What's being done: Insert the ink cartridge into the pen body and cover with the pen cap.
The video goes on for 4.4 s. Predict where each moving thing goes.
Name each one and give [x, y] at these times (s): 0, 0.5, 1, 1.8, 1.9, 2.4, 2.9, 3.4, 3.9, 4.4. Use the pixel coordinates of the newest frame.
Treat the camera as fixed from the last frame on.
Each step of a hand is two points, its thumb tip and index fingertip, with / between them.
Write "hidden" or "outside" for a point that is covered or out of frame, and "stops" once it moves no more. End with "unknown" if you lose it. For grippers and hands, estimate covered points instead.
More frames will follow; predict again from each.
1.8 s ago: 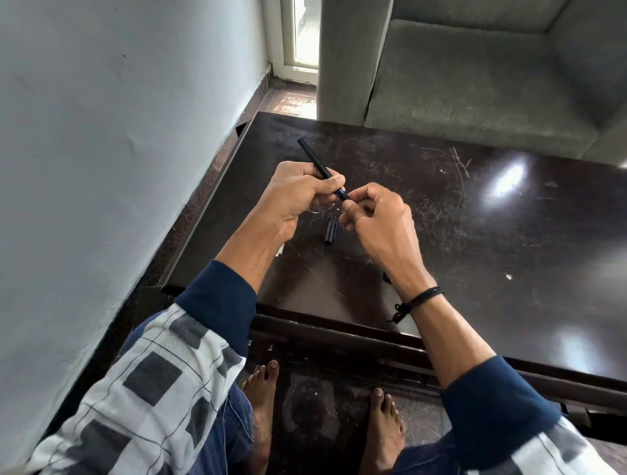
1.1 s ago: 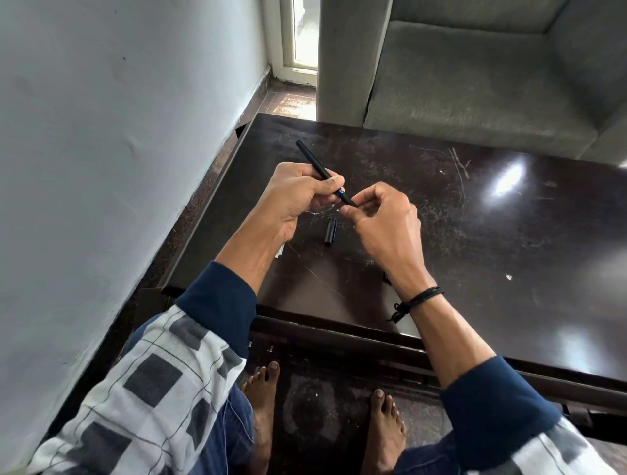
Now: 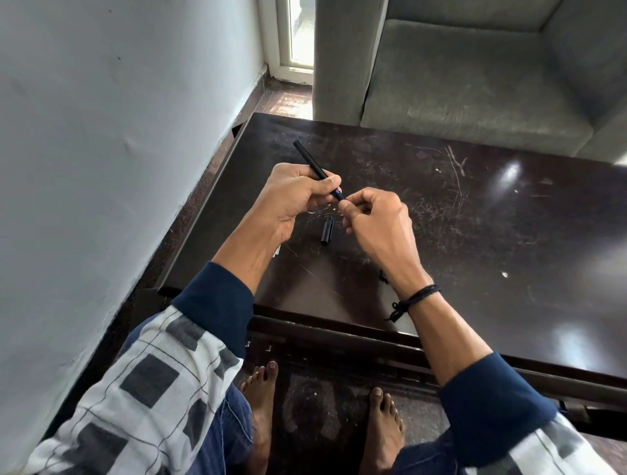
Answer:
right hand: [342, 200]/[342, 209] [343, 195]/[339, 204] [338, 199]/[342, 205] [344, 196]/[342, 202] [336, 199]/[344, 195] [335, 200]/[349, 200] [341, 201]/[352, 203] [342, 196]/[346, 210] [344, 196]/[339, 219] [342, 195]/[340, 218]

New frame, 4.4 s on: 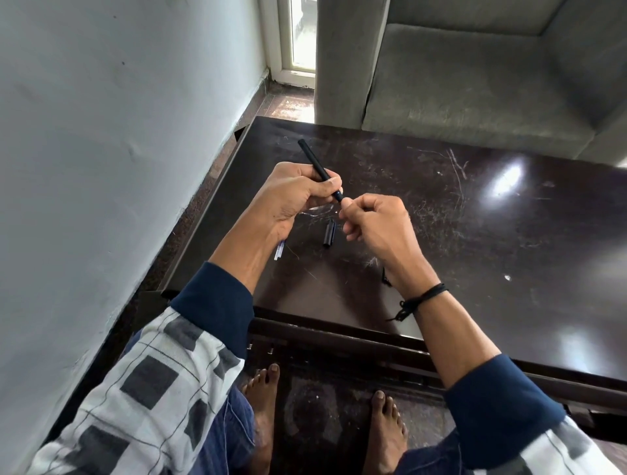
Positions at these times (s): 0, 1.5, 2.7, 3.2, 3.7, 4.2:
black pen body with blue tip: [326, 177] [309, 168] [336, 187] [336, 186] [342, 187] [345, 174]
black pen cap: [329, 234] [343, 217] [351, 209] [351, 207] [367, 202] [377, 178]
left hand: [337, 187]/[339, 184] [318, 171]/[321, 170] [348, 199]/[349, 196] [349, 197]/[350, 194] [310, 170]/[311, 166] [316, 174]/[319, 169]
right hand: [345, 199]/[342, 221] [338, 220]/[344, 219] [344, 213]/[351, 212] [344, 211]/[350, 210] [362, 207]/[368, 203] [381, 179]/[384, 177]

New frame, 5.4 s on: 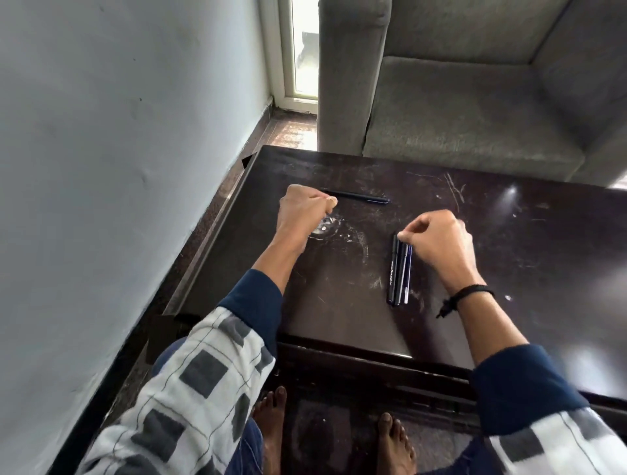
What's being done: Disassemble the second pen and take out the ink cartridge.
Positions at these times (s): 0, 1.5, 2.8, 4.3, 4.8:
black pen body with blue tip: [393, 269] [354, 240] [356, 232] [338, 201] [335, 207]
black pen cap: [395, 245] [345, 231] [315, 203] [322, 252] [322, 252]
left hand: [334, 202]/[335, 203] [344, 225]/[346, 222] [319, 194]/[322, 190] [347, 209]/[348, 203] [348, 212]/[346, 213]
right hand: [400, 233]/[405, 236] [356, 241]/[354, 236] [348, 231]/[343, 236] [362, 223]/[360, 220] [362, 224]/[363, 228]

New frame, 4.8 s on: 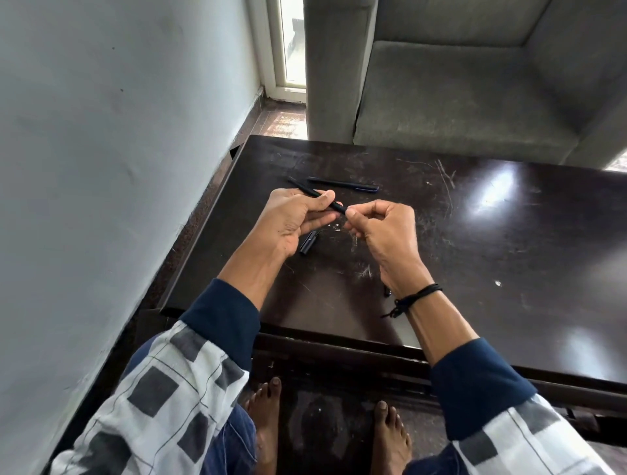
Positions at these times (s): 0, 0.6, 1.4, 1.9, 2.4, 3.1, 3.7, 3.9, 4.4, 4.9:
left hand: [333, 200]/[331, 201] [331, 195]/[328, 198] [322, 190]/[322, 193] [327, 189]/[328, 191] stops
right hand: [348, 213]/[348, 217] [346, 214]/[347, 213] [353, 220]/[345, 208] [345, 216]/[341, 215] [337, 228]/[342, 222] [337, 224]/[339, 225] [335, 224]/[346, 222] [338, 229]/[345, 224] [346, 235]/[342, 223] [354, 234]/[341, 221]

